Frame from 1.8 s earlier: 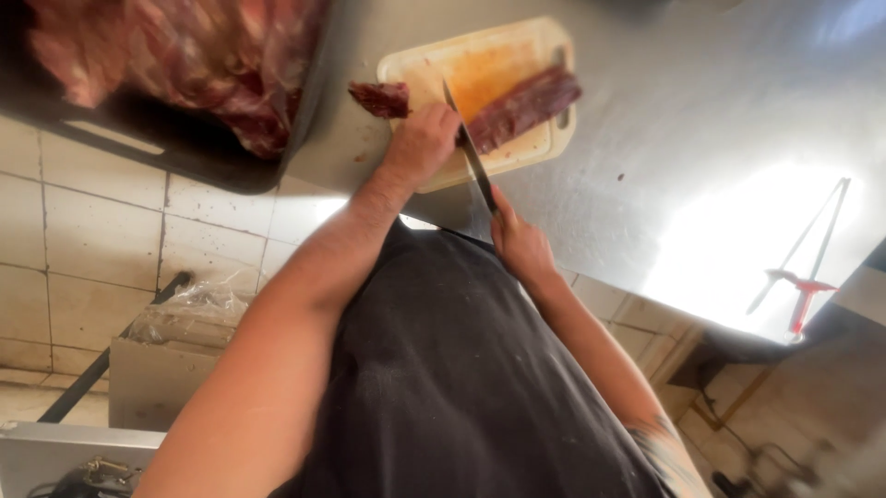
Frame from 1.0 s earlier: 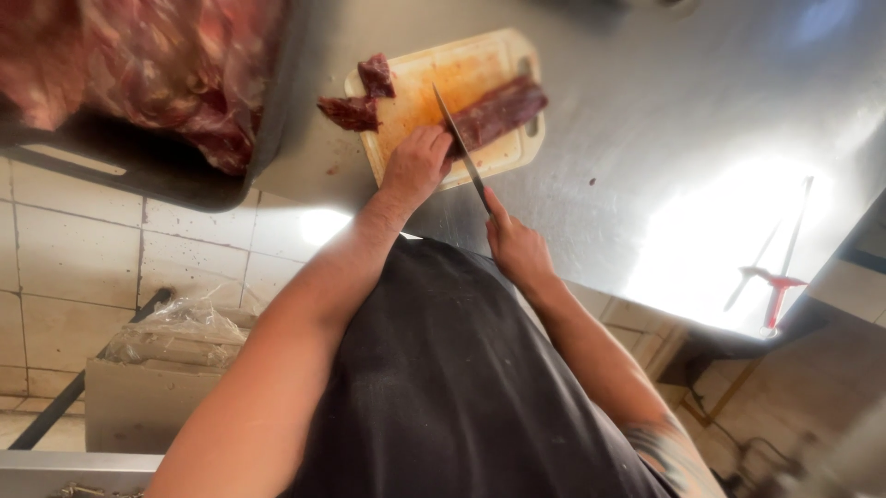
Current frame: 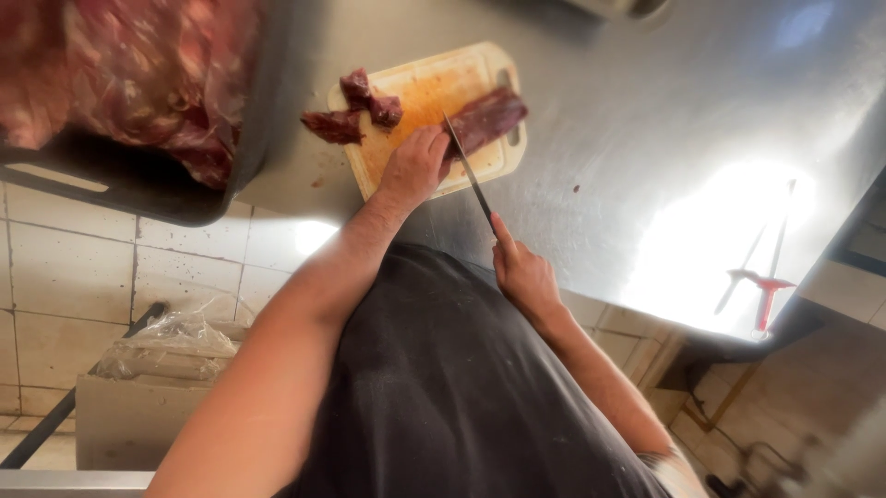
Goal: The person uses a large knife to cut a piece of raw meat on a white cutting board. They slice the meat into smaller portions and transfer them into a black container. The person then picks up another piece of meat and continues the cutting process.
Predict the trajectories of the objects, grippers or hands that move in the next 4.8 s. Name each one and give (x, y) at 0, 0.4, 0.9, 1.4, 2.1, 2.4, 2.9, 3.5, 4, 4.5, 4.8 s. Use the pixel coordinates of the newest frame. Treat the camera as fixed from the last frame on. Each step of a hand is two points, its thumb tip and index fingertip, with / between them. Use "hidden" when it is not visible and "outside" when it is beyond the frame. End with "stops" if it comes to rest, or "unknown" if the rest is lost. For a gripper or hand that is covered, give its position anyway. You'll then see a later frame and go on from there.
large knife with pale handle: (479, 194) (435, 108) (492, 230) (497, 184) (486, 192) (521, 225) (505, 159) (503, 176) (518, 252) (487, 217) (478, 224)
long dark red strip of meat: (482, 123) (482, 123) (482, 123) (482, 123) (482, 123) (482, 123) (482, 123) (482, 123) (488, 146) (453, 161) (466, 163)
small red meat chunk: hidden hidden hidden hidden (439, 111) (425, 69) (436, 75) stops
left hand: (453, 160)/(447, 140) (448, 152)/(446, 139) (432, 108)/(437, 89) (468, 145)/(466, 131) (449, 116)/(452, 112) (459, 123)/(470, 104) (481, 146)/(482, 124) (466, 120)/(474, 113) (486, 172)/(505, 137) (458, 191)/(472, 156) (465, 185)/(469, 163)
right hand: (496, 252)/(492, 214) (457, 181)/(452, 143) (512, 278)/(512, 243) (510, 241)/(509, 203) (499, 244)/(499, 209) (527, 273)/(534, 237) (516, 217)/(517, 178) (512, 227)/(512, 191) (501, 301)/(523, 271) (474, 276)/(494, 240) (469, 281)/(484, 245)

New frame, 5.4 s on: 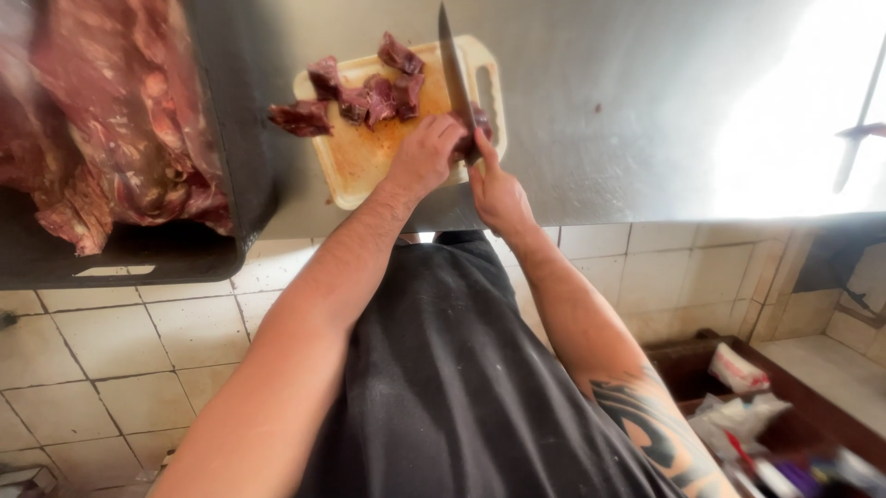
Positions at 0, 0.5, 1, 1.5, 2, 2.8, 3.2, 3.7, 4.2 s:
large knife with pale handle: (460, 97) (491, 195) (590, 154) (615, 130) (601, 126) (555, 150) (536, 144) (564, 149) (591, 135)
long dark red strip of meat: (471, 133) (491, 149) (494, 148) (499, 15) hidden hidden hidden hidden hidden
tapered dark meat chunk: (300, 118) (300, 118) (300, 118) (300, 118) (300, 118) (300, 118) (277, 114) hidden hidden
left hand: (456, 141)/(462, 138) (433, 149)/(443, 127) (469, 167)/(511, 140) (519, 58)/(511, 7) (438, 124)/(437, 75) (390, 83)/(356, 33) (381, 87)/(373, 67) outside (332, 116)/(325, 105)
right hand: (470, 174)/(474, 135) (507, 249)/(505, 210) (584, 208)/(602, 170) (616, 181)/(625, 145) (602, 180)/(613, 144) (549, 209)/(568, 175) (534, 204)/(552, 166) (552, 210)/(574, 176) (570, 187)/(593, 174)

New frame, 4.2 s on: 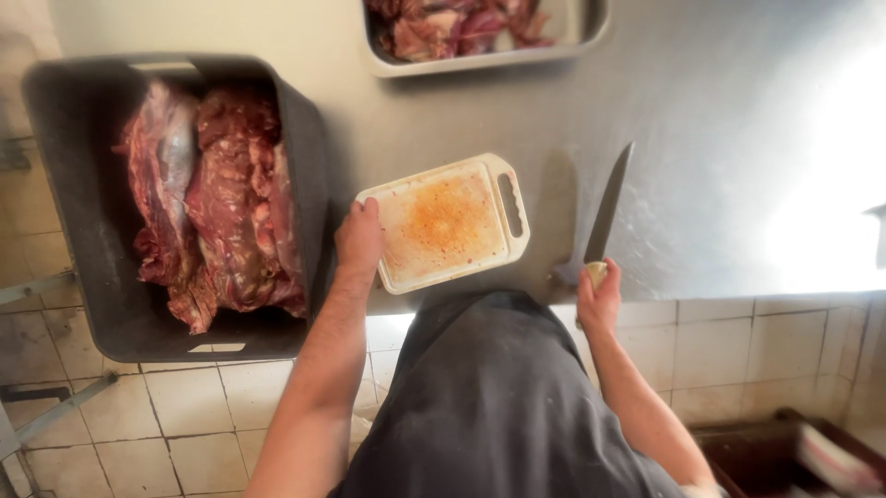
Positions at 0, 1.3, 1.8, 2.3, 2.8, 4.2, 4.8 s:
large knife with pale handle: (602, 225) (619, 246) (568, 258) (480, 273) (455, 284) (505, 298) (548, 279)
pink fatty piece of meat: hidden (425, 164) (436, 227) (434, 235) (433, 231) (442, 230) (443, 222)
left hand: (380, 222)/(376, 215) (433, 180)/(406, 168) (437, 234)/(416, 226) (415, 247)/(405, 252) (423, 260)/(419, 260) (419, 268)/(420, 256) (436, 271)/(427, 258)
right hand: (587, 271)/(608, 259) (608, 297)/(628, 280) (586, 307)/(590, 283) (513, 318)/(512, 294) (483, 326)/(483, 304) (542, 341)/(547, 323) (583, 329)/(583, 308)

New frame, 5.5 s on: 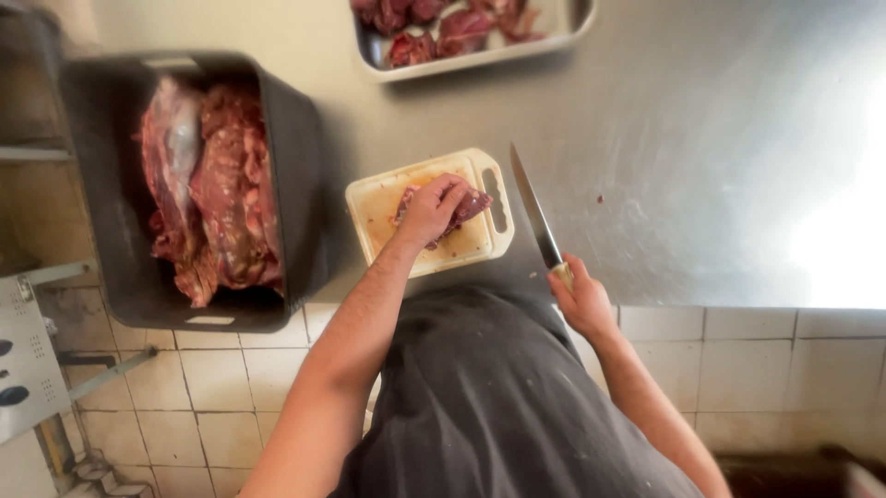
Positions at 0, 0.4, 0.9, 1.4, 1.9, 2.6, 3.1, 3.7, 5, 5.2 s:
large knife with pale handle: (540, 225) (548, 207) (558, 143) (547, 130) (541, 141) (612, 145) (617, 197) (576, 166) (492, 230) (485, 222)
pink fatty piece of meat: (419, 214) (419, 214) (419, 214) (419, 214) (419, 214) (419, 214) (419, 214) (419, 214) (410, 228) (398, 219)
dark red meat trimming: (465, 205) (483, 192) (492, 202) (486, 203) (483, 210) (520, 210) (532, 233) (473, 179) hidden hidden
left hand: (463, 183)/(469, 186) (478, 174)/(476, 185) (491, 209)/(478, 201) (470, 211)/(469, 223) (486, 220)/(477, 200) (452, 165)/(456, 166) outside/(457, 11) (479, 181)/(478, 168) (404, 226)/(388, 212) (403, 230)/(369, 218)
right hand: (556, 279)/(563, 260) (519, 267)/(534, 267) (484, 217)/(513, 208) (489, 215)/(510, 205) (482, 227)/(505, 210) (516, 224)/(544, 214) (528, 249)/(553, 239) (512, 227)/(533, 222) (516, 274)/(530, 266) (508, 268)/(523, 261)

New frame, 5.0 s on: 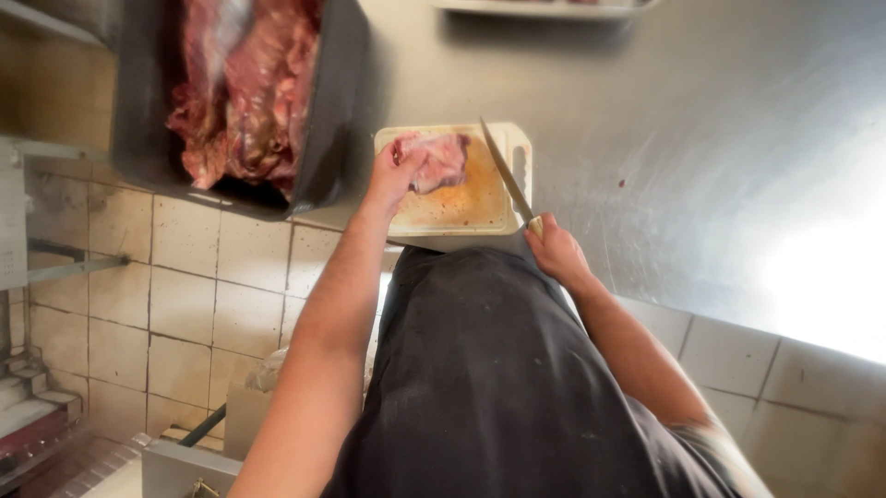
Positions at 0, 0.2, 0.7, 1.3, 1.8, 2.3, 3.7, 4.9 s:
large knife with pale handle: (512, 184) (509, 172) (508, 220) (490, 218) (479, 221) (487, 210) (466, 203) (413, 150)
pink fatty piece of meat: (433, 160) (424, 150) (427, 135) (425, 157) (434, 168) (442, 167) (435, 169) (435, 165)
left hand: (429, 155)/(415, 141) (426, 162)/(395, 143) (422, 154)/(420, 137) (440, 184)/(430, 154) (440, 176)/(432, 148) (435, 174)/(431, 147) (445, 193)/(440, 176) (438, 199)/(433, 186)
right hand: (526, 232)/(540, 230) (520, 222)/(536, 222) (514, 264)/(530, 260) (482, 263)/(494, 265) (474, 266)/(486, 272) (479, 260)/(496, 259) (460, 249)/(477, 247) (435, 213)/(429, 177)

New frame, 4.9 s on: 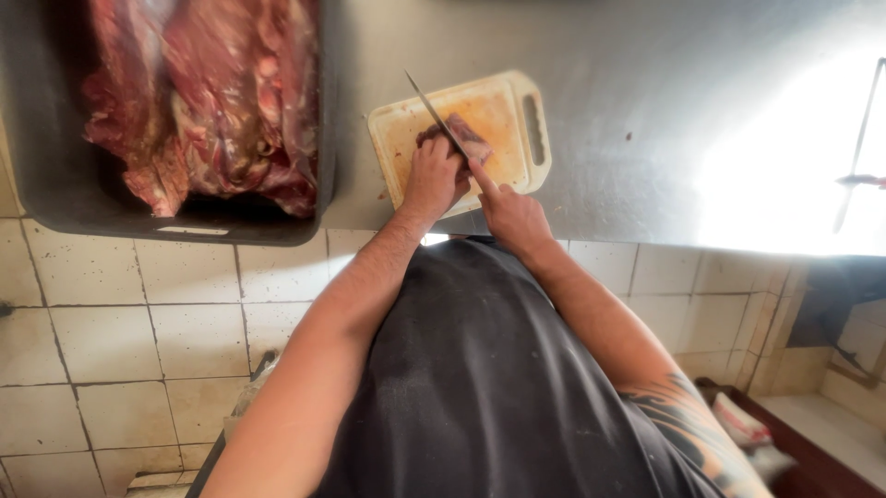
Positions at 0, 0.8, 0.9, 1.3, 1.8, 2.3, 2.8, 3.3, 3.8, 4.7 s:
large knife with pale handle: (448, 133) (559, 229) (564, 232) (539, 199) (500, 187) (496, 189) (462, 128) (503, 201) (534, 246) (546, 203)
pink fatty piece of meat: (458, 144) (476, 155) (480, 147) (479, 147) (479, 154) (479, 149) (480, 150) (486, 148) (494, 158) (503, 143)
left hand: (468, 181)/(460, 167) (476, 157)/(481, 140) (483, 156)/(479, 136) (480, 147)/(463, 147) (462, 176)/(466, 163) (464, 170)/(471, 167) (461, 170)/(464, 166) (450, 182)/(453, 170) (484, 153)/(495, 148) (502, 166)/(512, 153)
right hand: (483, 200)/(473, 162) (559, 287)/(572, 256) (558, 287)/(573, 259) (538, 257)/(551, 224) (516, 243)/(517, 209) (518, 252)/(513, 218) (484, 190)/(477, 153) (529, 266)/(522, 231) (553, 308)/(552, 271) (551, 263)/(558, 228)

